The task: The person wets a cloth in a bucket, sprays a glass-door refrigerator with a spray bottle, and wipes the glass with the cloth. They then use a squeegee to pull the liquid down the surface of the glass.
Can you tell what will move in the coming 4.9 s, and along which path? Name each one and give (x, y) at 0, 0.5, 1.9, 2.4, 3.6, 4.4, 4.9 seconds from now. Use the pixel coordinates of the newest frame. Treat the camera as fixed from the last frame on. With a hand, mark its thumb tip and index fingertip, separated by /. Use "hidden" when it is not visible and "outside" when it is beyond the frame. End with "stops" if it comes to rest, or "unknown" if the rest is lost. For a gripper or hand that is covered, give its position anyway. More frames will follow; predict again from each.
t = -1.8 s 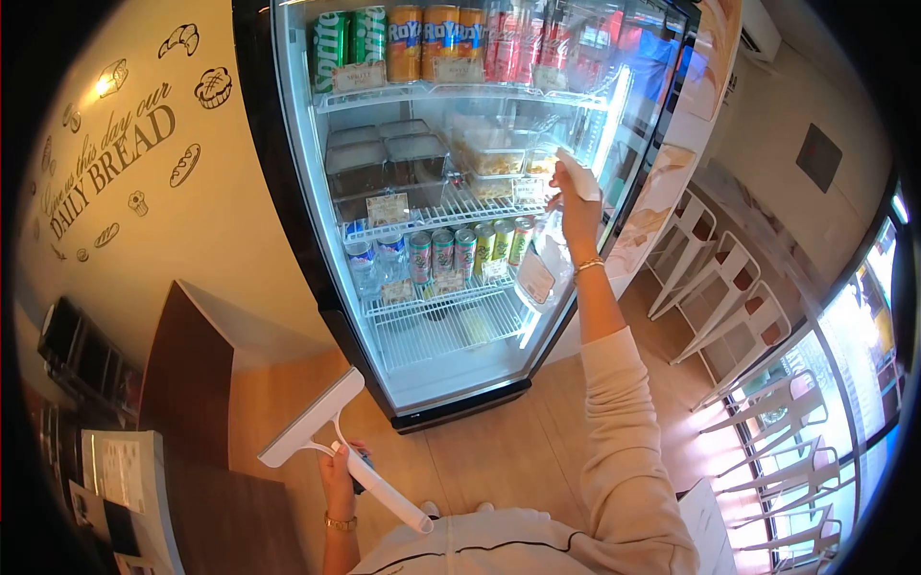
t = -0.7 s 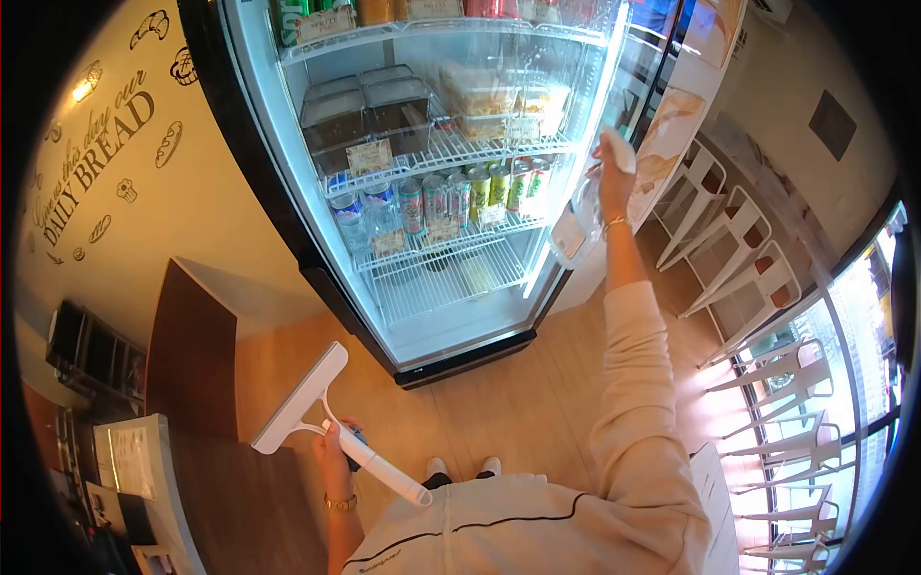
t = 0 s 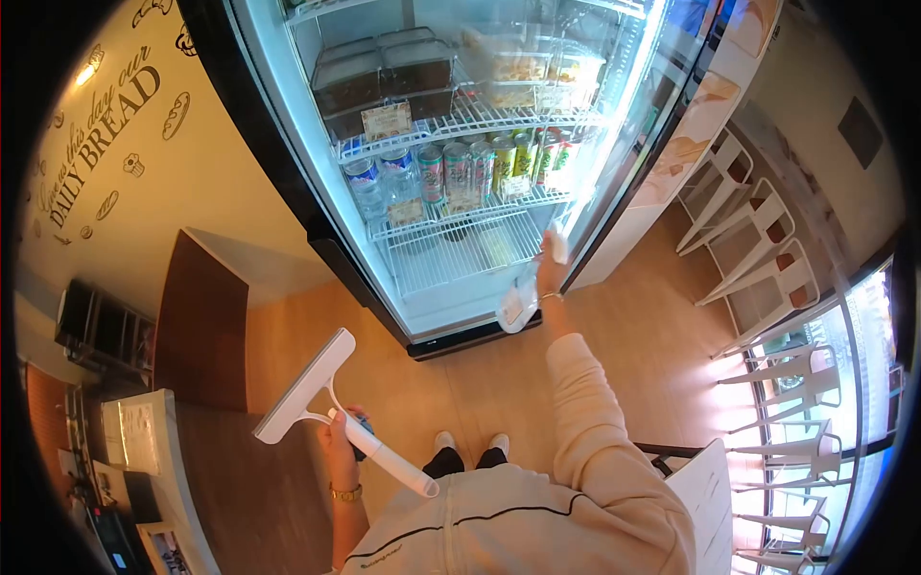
clear spray bottle with white trigger: (527, 292) (477, 322) (674, 548) (674, 552) hidden hidden hidden
white squeegee: (330, 408) (308, 418) (552, 434) (589, 483) (282, 407) (267, 396) (288, 351)
blue cloth: (361, 433) (338, 439) (576, 458) (611, 498) (579, 165) outside hidden
left hand: (339, 411)/(354, 419) (314, 420)/(332, 423) (558, 439)/(558, 451) (595, 494)/(593, 494) (291, 410)/(297, 391) (266, 399)/(272, 388) (286, 350)/(291, 340)
right hand: (544, 233)/(544, 235) (486, 262)/(489, 267) (703, 543)/(708, 552) (648, 550)/(646, 549) (589, 180)/(585, 150) outside unknown

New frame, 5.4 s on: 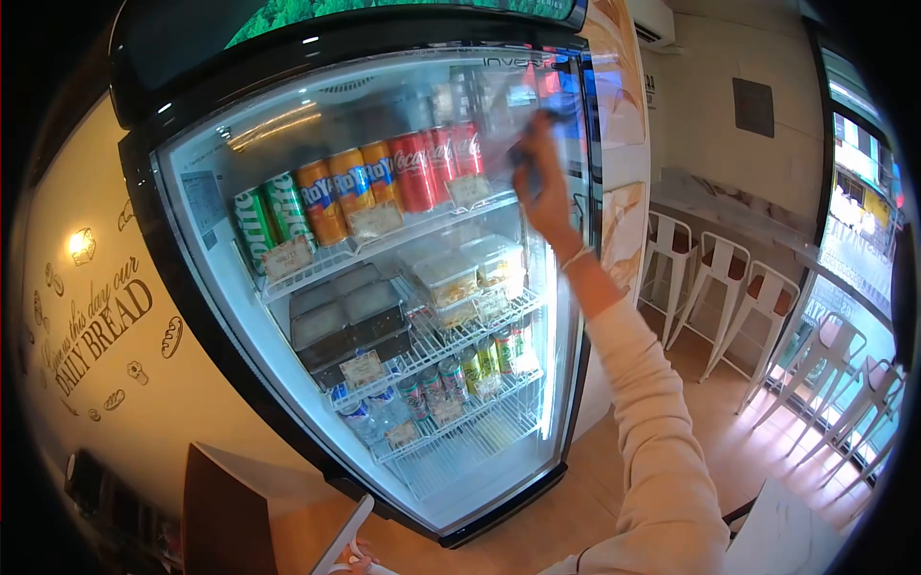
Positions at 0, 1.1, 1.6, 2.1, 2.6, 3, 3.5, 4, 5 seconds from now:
white squeegee: (347, 543) outside outside outside outside (400, 571) (425, 569) outside outside
blue cloth: (528, 161) (467, 343) (425, 396) (389, 351) (515, 317) (535, 376) (549, 419) (558, 410) (550, 464)
left hand: (346, 537)/(347, 528) outside/(367, 568) outside outside outside (407, 570)/(406, 564) (428, 564)/(429, 568) outside outside
right hand: (507, 172)/(504, 139) (447, 345)/(445, 318) (415, 396)/(403, 376) (379, 368)/(386, 336) (508, 320)/(530, 293) (550, 205)/(577, 184) (552, 406)/(558, 401) (554, 402)/(573, 394) (551, 461)/(546, 462)

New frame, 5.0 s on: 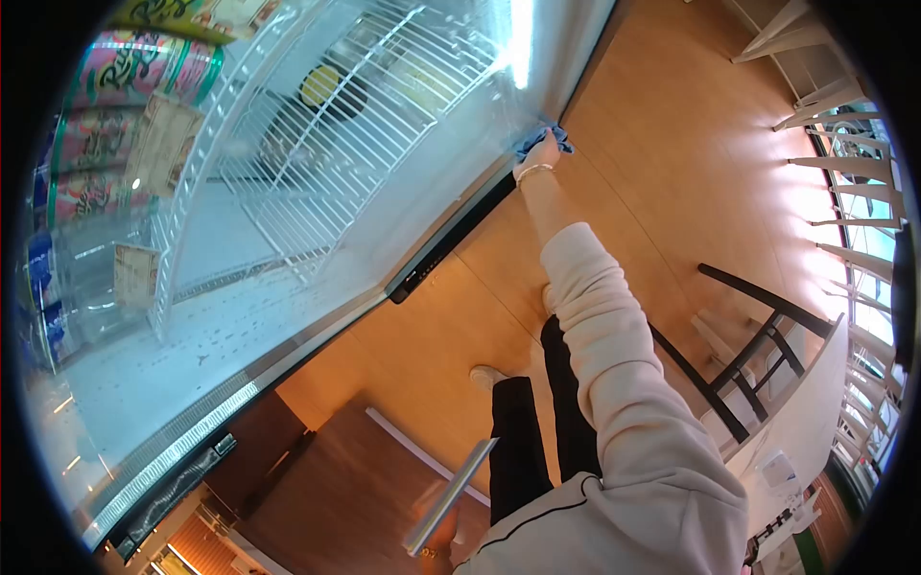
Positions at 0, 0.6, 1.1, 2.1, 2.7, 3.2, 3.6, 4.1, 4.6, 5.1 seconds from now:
white squeegee: (449, 500) (451, 515) (458, 519) (470, 515) (431, 516) (462, 552) (451, 552) (485, 530) (455, 528) (479, 515)
blue cloth: (544, 142) (414, 264) (538, 130) (428, 244) (365, 229) (333, 320) hidden (329, 341) (140, 512) (146, 493)
left hand: (458, 500)/(458, 498) (455, 511)/(453, 507) (457, 516)/(455, 514) (466, 513)/(462, 512) (427, 517)/(425, 518) (453, 554)/(445, 549) (445, 556)/(444, 552) (479, 533)/(478, 532) (449, 532)/(448, 530) (475, 518)/(475, 517)
right hand: (545, 136)/(536, 139) (420, 255)/(415, 248) (542, 112)/(537, 110) (427, 221)/(441, 211) (321, 208)/(420, 91) (365, 309)/(328, 325) unknown

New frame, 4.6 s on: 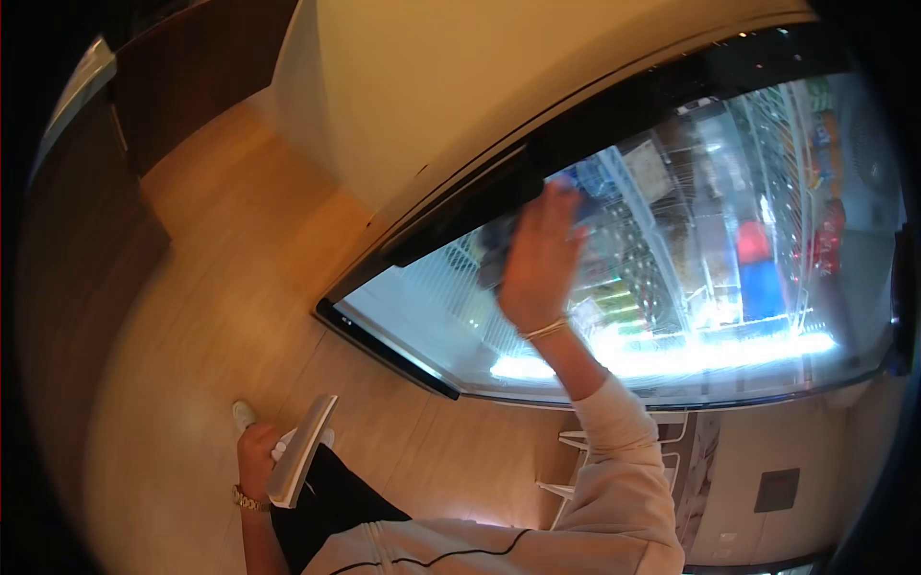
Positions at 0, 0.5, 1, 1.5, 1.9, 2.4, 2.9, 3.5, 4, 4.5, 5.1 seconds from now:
white squeegee: (299, 450) (267, 461) (264, 465) (273, 464) (281, 462) (290, 434) (389, 417) (295, 401) (353, 445) (389, 438) (480, 434)
blue cloth: (511, 241) (525, 280) (356, 308) (415, 352) (575, 309) (506, 353) (759, 162) hidden hidden (874, 367) (766, 357)
left hand: (290, 447)/(277, 445) (264, 460)/(250, 459) (259, 457)/(247, 462) (273, 455)/(259, 457) (283, 456)/(268, 458) (288, 457)/(285, 449) (358, 434)/(366, 404) (267, 421)/(261, 392) (335, 467)/(333, 463) (387, 450)/(383, 448) (491, 453)/(486, 456)
right hand: (509, 246)/(527, 200) (490, 279)/(554, 261) (361, 326)/(353, 311) (424, 365)/(413, 352) (537, 307)/(576, 284) (503, 369)/(500, 343) (752, 196)/(793, 144) unknown

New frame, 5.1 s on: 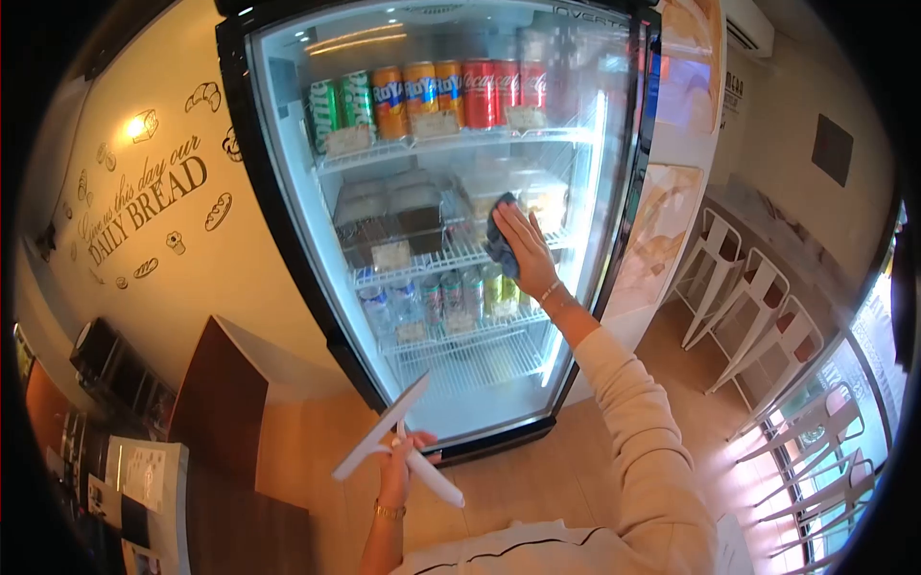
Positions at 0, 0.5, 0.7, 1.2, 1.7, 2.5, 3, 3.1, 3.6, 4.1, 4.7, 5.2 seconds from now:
white squeegee: (396, 437) (401, 444) (396, 458) (390, 460) (440, 398) (280, 99) (285, 100) (298, 96) (291, 91) (275, 104) (339, 84) (458, 68)
blue cloth: (502, 237) (416, 443) (407, 432) (424, 476) (397, 452) (346, 465) (363, 443) (363, 440) (371, 438) (367, 427) (375, 428) (415, 410)
left hand: (409, 441)/(419, 444) (407, 443)/(417, 428) (401, 459)/(415, 462) (394, 461)/(410, 460) (421, 456)/(389, 433) (359, 450)/(341, 444) (374, 427)/(355, 419) (375, 425)/(357, 417) (383, 420)/(363, 415) (381, 414)/(364, 407) (390, 412)/(372, 405) (429, 407)/(410, 398)
right hand: (516, 239)/(508, 207) (405, 438)/(398, 410) (410, 435)/(399, 403) (419, 480)/(434, 454) (435, 457)/(449, 425) (291, 109)/(340, 79) (296, 110)/(356, 84) (307, 107)/(368, 85) (306, 108)/(359, 80) (296, 122)/(340, 86) (358, 97)/(398, 87) (479, 87)/(521, 82)

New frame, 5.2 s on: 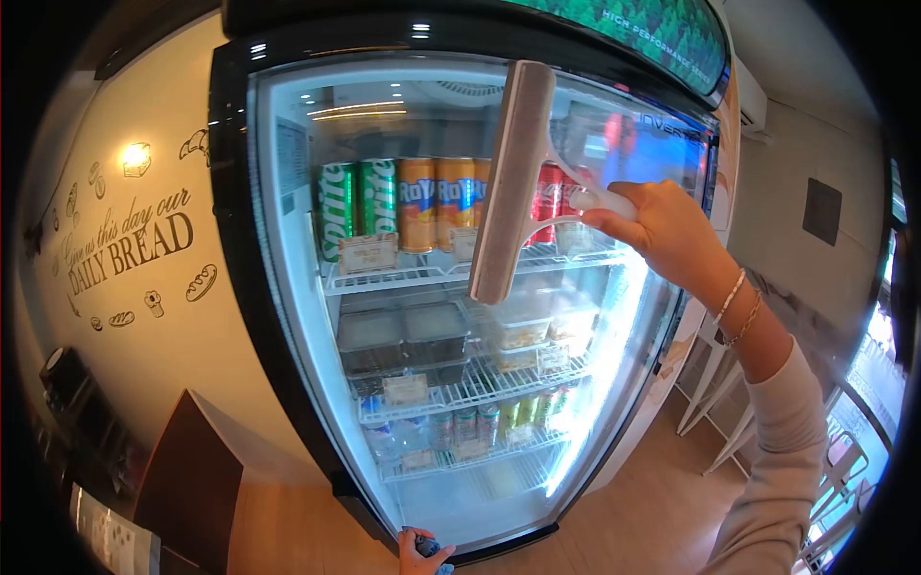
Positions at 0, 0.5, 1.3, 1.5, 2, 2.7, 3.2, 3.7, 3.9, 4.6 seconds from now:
white squeegee: (547, 190) (673, 209) (691, 208) (681, 223) (634, 355) (524, 554) outside (490, 561) (477, 498) (317, 318)
blue cloth: (433, 552) (489, 538) (516, 544) (503, 549) (503, 566) (478, 540) (516, 532) outside outside outside
left hand: (448, 548)/(427, 541) (506, 534)/(486, 526) (534, 537)/(514, 527) (523, 541)/(502, 531) (510, 547)/(497, 537) (463, 532)/(489, 521) (503, 528)/(515, 518) outside/(444, 565) outside/(383, 574) (340, 570)/(350, 561)
right hand: (587, 229)/(616, 218) (699, 227)/(703, 238) (712, 226)/(707, 266) (702, 246)/(694, 288) (647, 371)/(633, 401) (552, 564)/outside outside (517, 569)/(520, 568) (494, 535)/(510, 505) (350, 369)/(403, 328)

